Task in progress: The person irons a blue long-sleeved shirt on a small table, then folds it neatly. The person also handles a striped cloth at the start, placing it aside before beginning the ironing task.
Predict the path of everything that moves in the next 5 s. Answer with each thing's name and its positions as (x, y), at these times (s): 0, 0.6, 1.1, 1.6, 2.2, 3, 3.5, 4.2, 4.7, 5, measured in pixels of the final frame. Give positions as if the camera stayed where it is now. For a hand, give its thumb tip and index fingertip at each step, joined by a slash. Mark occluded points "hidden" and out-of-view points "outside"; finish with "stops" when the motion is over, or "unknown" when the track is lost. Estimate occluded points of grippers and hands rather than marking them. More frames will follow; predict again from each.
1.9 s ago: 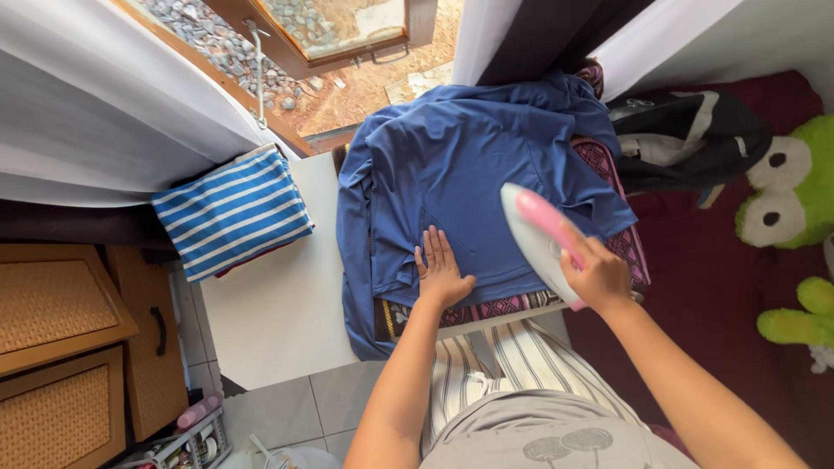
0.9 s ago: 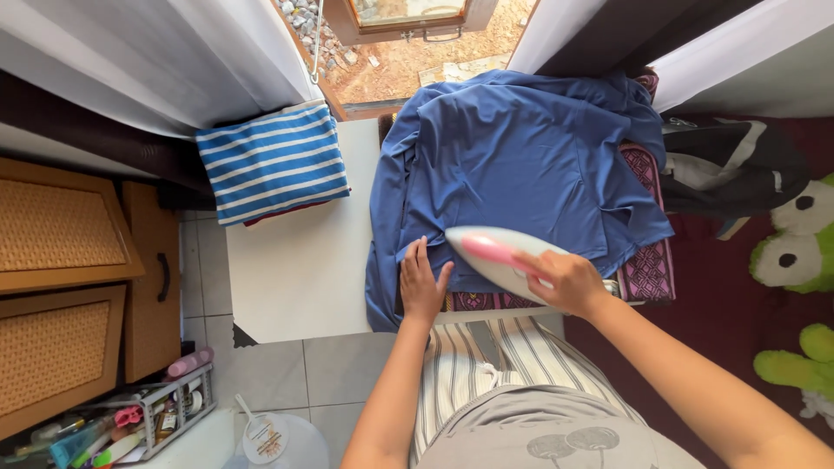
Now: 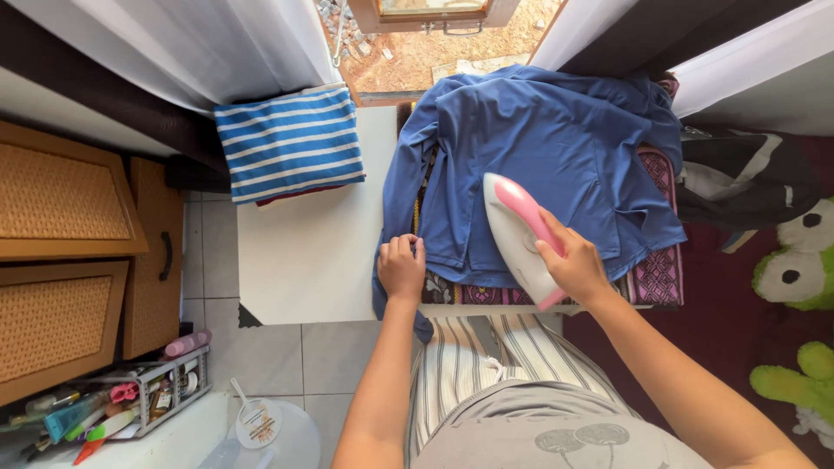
pink and white iron: (524, 237) (457, 243) (465, 260) (551, 283) (725, 228) (672, 255) (558, 236) (413, 256) (215, 340) (179, 335)
left hand: (421, 241)/(414, 242) (413, 247)/(411, 249) (412, 245)/(411, 247) (411, 242)/(409, 244) (409, 241)/(405, 242) (408, 243)/(404, 245) (405, 244)/(401, 247) (460, 268)/(462, 259) (338, 344)/(334, 333) (296, 333)/(293, 323)
right hand: (540, 244)/(543, 208) (481, 251)/(480, 214) (492, 279)/(479, 250) (558, 304)/(545, 280) (722, 237)/(737, 209) (668, 265)/(674, 235) (555, 250)/(559, 222) (472, 294)/(481, 264) (425, 291)/(429, 272) (418, 285)/(420, 285)

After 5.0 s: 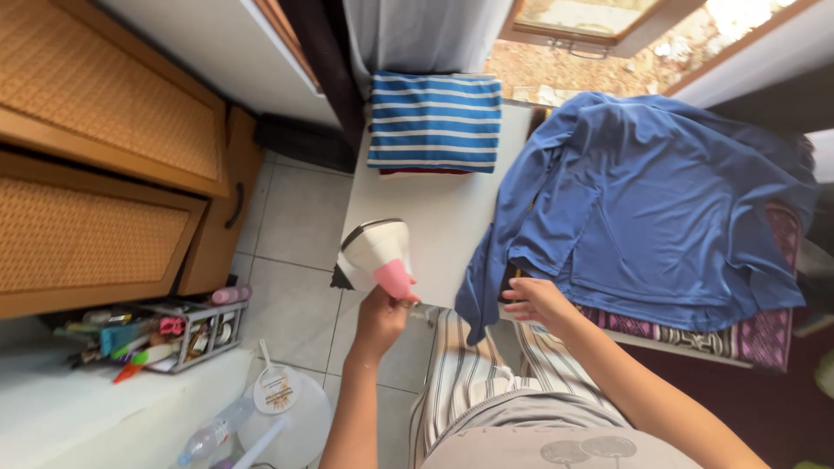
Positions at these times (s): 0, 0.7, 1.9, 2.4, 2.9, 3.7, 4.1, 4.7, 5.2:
pink and white iron: (378, 257) (391, 236) (489, 257) stops
blue long-sleeved shirt: (645, 211) (650, 207) (693, 201) (751, 231) (829, 153) (756, 249) (741, 297) (793, 303) (773, 152)
left hand: (413, 294)/(411, 283) (421, 281)/(416, 270) (519, 209)/(503, 183) (466, 194)/(498, 165) outside (621, 192)/(615, 162) (640, 160)/(616, 140) (690, 167)/(697, 158) outside
right hand: (517, 282)/(511, 283) (538, 258)/(512, 266) (793, 418)/(793, 415) outside outside outside outside outside outside

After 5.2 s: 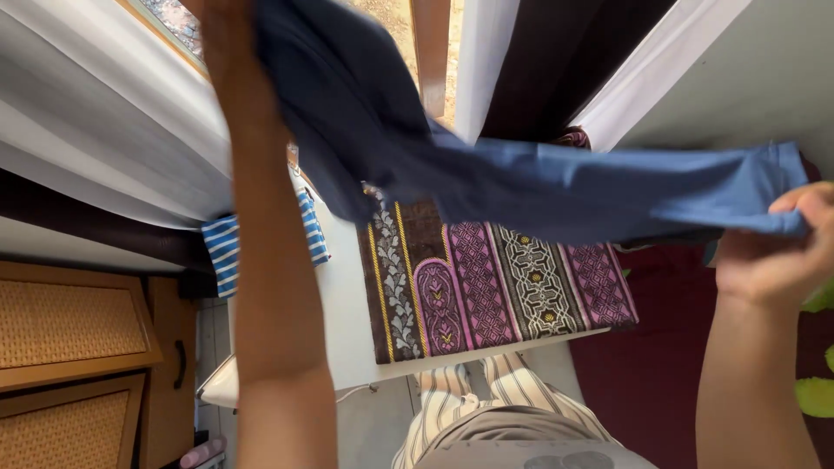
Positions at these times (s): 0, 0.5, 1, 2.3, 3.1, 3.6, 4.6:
blue long-sleeved shirt: (469, 176) (468, 224) (474, 238) (485, 245) (482, 246) (481, 239) (494, 236)
left hand: (247, 17)/outside (337, 289)/(326, 267) (380, 333)/(358, 346) (405, 368)/(388, 363) (390, 460)/(374, 455) (377, 387)/(368, 381) (385, 272)/(366, 266)
right hand: (801, 216)/(780, 242) (625, 257)/(627, 253) (582, 297)/(590, 302) (616, 318)/(616, 317) (631, 311)/(631, 311) (614, 300)/(626, 277) (577, 277)/(585, 258)

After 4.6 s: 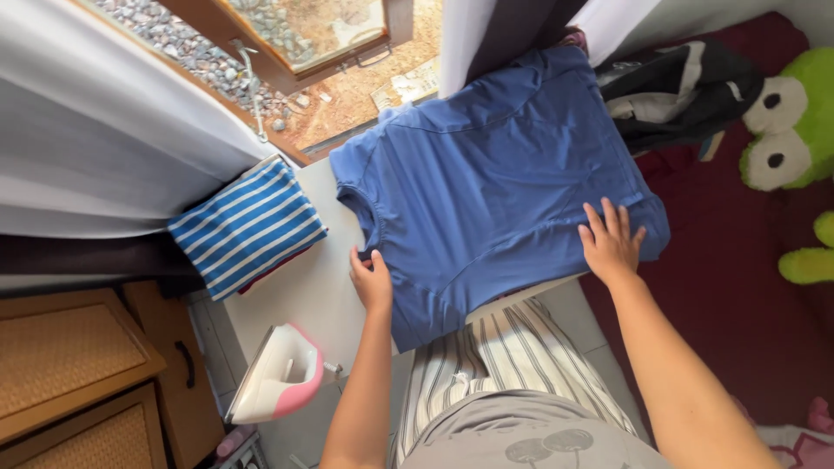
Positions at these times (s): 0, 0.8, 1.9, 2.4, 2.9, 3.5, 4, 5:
blue long-sleeved shirt: (489, 195) (478, 210) (470, 198) (481, 199) (479, 202) (477, 195) (485, 185) (486, 191)
left hand: (377, 254)/(354, 250) (354, 238)/(337, 239) (418, 261)/(377, 247) (446, 284)/(392, 274) (413, 283)/(373, 278) (361, 238)/(351, 230) (324, 220)/(315, 207) (345, 222)/(329, 226)
right hand: (583, 228)/(589, 205) (563, 258)/(576, 228) (573, 122)/(588, 113) (594, 92)/(602, 92) (613, 142)/(621, 147) (605, 118)/(592, 132) (631, 96)/(634, 96) (615, 115)/(625, 110)

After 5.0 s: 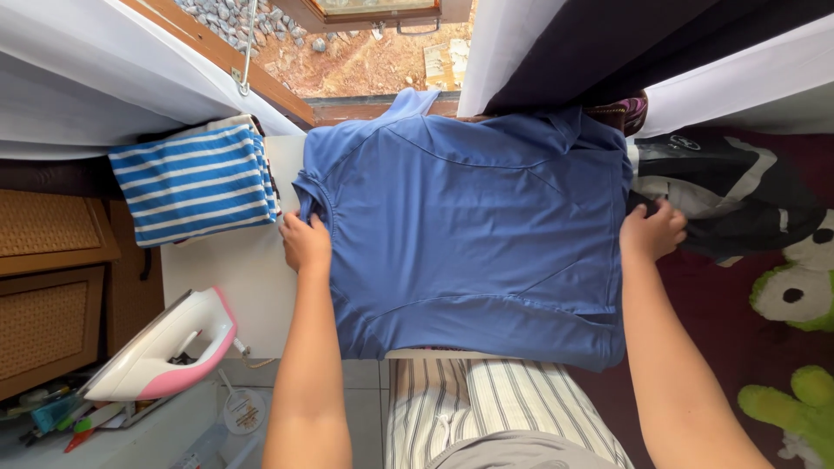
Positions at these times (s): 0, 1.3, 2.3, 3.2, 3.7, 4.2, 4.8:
blue long-sleeved shirt: (469, 234) (460, 240) (461, 230) (455, 237) (448, 234) (459, 203) (453, 210)
left hand: (313, 216)/(295, 213) (376, 230)/(356, 206) (356, 351)/(322, 334) (291, 461)/(299, 450) (215, 264)/(230, 242) (307, 269)/(293, 255) (304, 279)/(309, 286)
right hand: (637, 205)/(651, 203) (563, 249)/(576, 221) (598, 347)/(621, 350) (622, 364)/(608, 354) (625, 301)/(620, 278) (611, 256)/(625, 250) (611, 286)/(618, 285)

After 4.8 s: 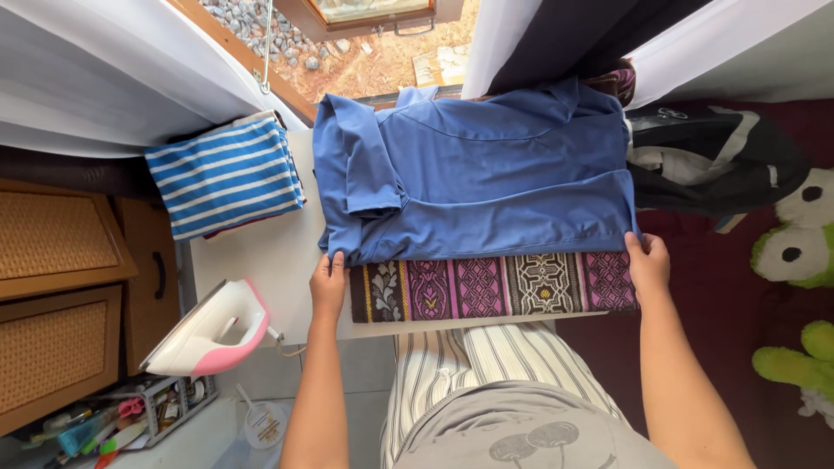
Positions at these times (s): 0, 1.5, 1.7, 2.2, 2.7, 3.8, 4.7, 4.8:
blue long-sleeved shirt: (476, 176) (480, 190) (483, 190) (474, 197) (481, 195) stops
left hand: (342, 252)/(346, 261) (347, 275)/(333, 276) (341, 270)/(332, 270) (341, 273)/(326, 269) (338, 276)/(327, 272) (338, 255)/(323, 242) (337, 268)/(342, 252) (337, 269)/(342, 248)
right hand: (630, 232)/(635, 233) (610, 199)/(625, 193) (633, 195)/(643, 200) (641, 217)/(642, 217) (448, 232)/(450, 241) (577, 235)/(602, 223) (608, 232)/(623, 220) (605, 229)/(617, 220)

